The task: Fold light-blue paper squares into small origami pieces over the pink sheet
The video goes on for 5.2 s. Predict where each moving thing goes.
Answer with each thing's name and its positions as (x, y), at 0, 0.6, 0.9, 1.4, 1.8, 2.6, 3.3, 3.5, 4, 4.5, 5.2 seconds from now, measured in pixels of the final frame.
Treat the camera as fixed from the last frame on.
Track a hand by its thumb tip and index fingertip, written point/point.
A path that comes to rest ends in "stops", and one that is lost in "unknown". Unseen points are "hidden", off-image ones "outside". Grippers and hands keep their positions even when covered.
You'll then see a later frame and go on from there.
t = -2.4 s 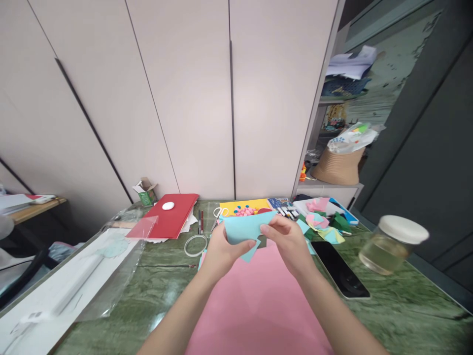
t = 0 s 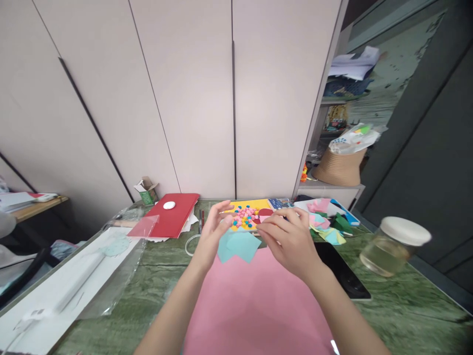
light-blue paper square: (240, 243) (251, 251) (252, 248) (256, 241) (263, 251) (273, 248) (274, 246) (262, 241) (254, 231) (259, 235) (267, 244)
left hand: (230, 215)/(235, 206) (250, 240)/(251, 242) (247, 233)/(245, 236) (250, 234)/(249, 233) (251, 243)/(256, 248) (257, 264)/(270, 237) (265, 259)/(275, 238) (254, 240)/(264, 225) (241, 222)/(238, 209) (247, 233)/(251, 229) (257, 257)/(268, 231)
right hand: (265, 230)/(258, 232) (265, 242)/(264, 251) (284, 240)/(285, 249) (268, 234)/(267, 236) (270, 239)/(270, 244) (281, 229)/(276, 228) (278, 221)/(271, 214) (270, 223)/(270, 202) (272, 225)/(266, 224) (281, 235)/(272, 206) (272, 224)/(286, 221)

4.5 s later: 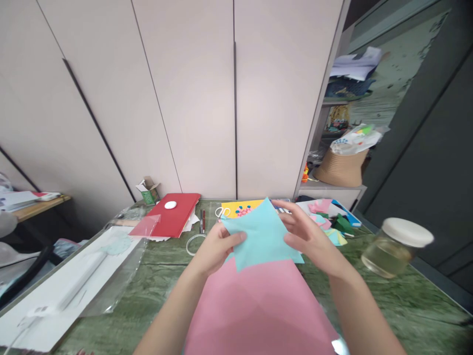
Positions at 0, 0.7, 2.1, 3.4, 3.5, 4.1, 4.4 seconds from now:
light-blue paper square: (260, 235) (268, 244) (262, 244) (269, 251) (270, 252) (267, 246) (264, 241)
left hand: (248, 233)/(253, 229) (258, 257)/(269, 231) (259, 244)/(264, 223) (266, 255)/(269, 230) (266, 255)/(269, 230) (267, 254)/(263, 220) (264, 251)/(258, 216)
right hand: (282, 235)/(273, 206) (274, 224)/(287, 221) (269, 224)/(273, 231) (282, 221)/(285, 238) (282, 222)/(286, 239) (273, 223)/(281, 238) (270, 226)/(278, 238)

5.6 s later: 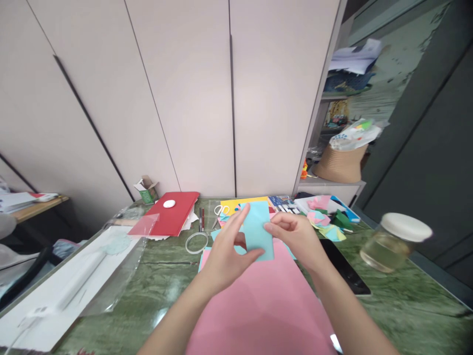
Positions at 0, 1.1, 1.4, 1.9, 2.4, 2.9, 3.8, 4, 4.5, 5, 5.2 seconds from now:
light-blue paper square: (257, 231) (255, 228) (255, 226) (253, 223) (249, 220) (248, 219) (258, 228) (260, 232) (262, 237) (264, 239) (266, 240)
left hand: (259, 250)/(247, 205) (258, 248)/(249, 204) (257, 246)/(247, 203) (257, 244)/(244, 201) (255, 240)/(240, 200) (253, 238)/(237, 198) (258, 250)/(251, 206) (259, 254)/(255, 210) (258, 261)/(260, 213) (261, 263)/(269, 225) (261, 263)/(268, 225)
right hand: (266, 225)/(269, 233) (263, 227)/(271, 236) (263, 225)/(269, 236) (263, 226)/(268, 236) (261, 229)/(267, 239) (262, 231)/(265, 239) (265, 229)/(269, 234) (267, 228)/(272, 235) (271, 224)/(278, 231) (274, 219)/(277, 222) (277, 216)/(278, 220)

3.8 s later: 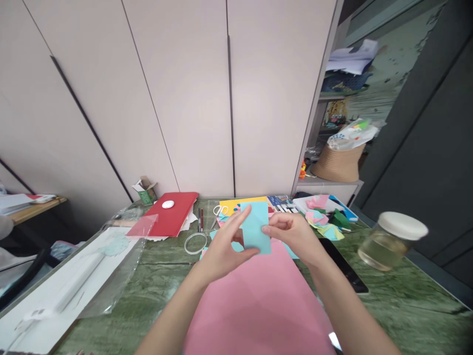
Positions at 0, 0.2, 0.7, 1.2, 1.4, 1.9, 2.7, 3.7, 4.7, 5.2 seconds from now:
light-blue paper square: (256, 228) (258, 232) (260, 237) (262, 239) (264, 240) (258, 233) (252, 225) (253, 223) (240, 225) (245, 226)
left hand: (257, 250)/(249, 206) (257, 253)/(253, 209) (257, 260)/(258, 212) (259, 262)/(267, 224) (259, 263)/(266, 224) (257, 256)/(257, 212) (251, 243)/(248, 205) (252, 243)/(245, 203) (244, 231)/(236, 204) (251, 239)/(244, 204)
right hand: (263, 229)/(267, 234) (265, 228)/(270, 234) (269, 223)/(276, 231) (272, 218)/(275, 222) (275, 215)/(276, 220) (272, 213)/(268, 215) (261, 224)/(265, 233) (266, 220)/(266, 226) (263, 237)/(267, 244) (262, 226)/(262, 230)

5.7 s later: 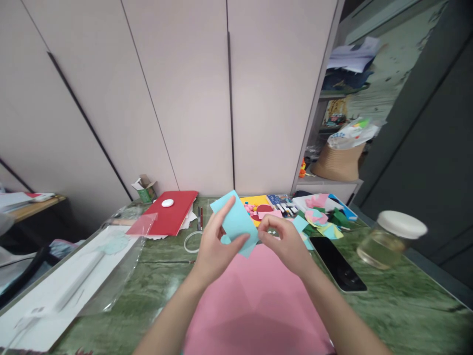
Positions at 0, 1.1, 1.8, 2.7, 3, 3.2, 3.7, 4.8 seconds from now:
light-blue paper square: (236, 221) (253, 235) (259, 240) (253, 236) (257, 248) (257, 253) (255, 253) (254, 258)
left hand: (247, 233)/(232, 199) (257, 251)/(261, 218) (257, 259)/(273, 247) (241, 230)/(261, 225) (242, 246)/(264, 225) (244, 250)/(264, 225) (241, 249)/(265, 232) (249, 258)/(266, 235)
right hand: (262, 234)/(265, 239) (264, 226)/(270, 230) (274, 218)/(277, 223) (271, 212)/(272, 222) (267, 216)/(270, 226) (266, 218)/(268, 227) (264, 218)/(267, 230) (261, 221)/(263, 231)

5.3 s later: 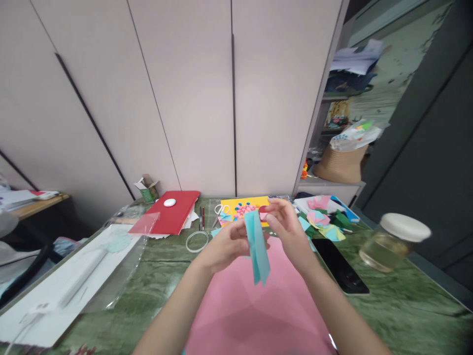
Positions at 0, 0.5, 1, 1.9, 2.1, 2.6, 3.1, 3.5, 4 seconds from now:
light-blue paper square: (257, 247) (253, 219) (249, 220) (255, 220) (262, 232) (262, 238) (262, 238) (262, 237) (258, 235)
left hand: (253, 244)/(263, 223) (249, 228)/(245, 212) (245, 224)/(246, 208) (251, 234)/(257, 222) (238, 221)/(244, 206) (261, 247)/(252, 209) (258, 238)/(242, 205) (254, 234)/(244, 208) (252, 231)/(243, 211)
right hand: (269, 215)/(270, 204) (258, 232)/(255, 215) (270, 223)/(255, 221) (273, 217)/(275, 222) (276, 217)/(280, 216) (267, 226)/(265, 205) (265, 223)/(264, 209) (265, 221)/(265, 203) (263, 222)/(267, 231)

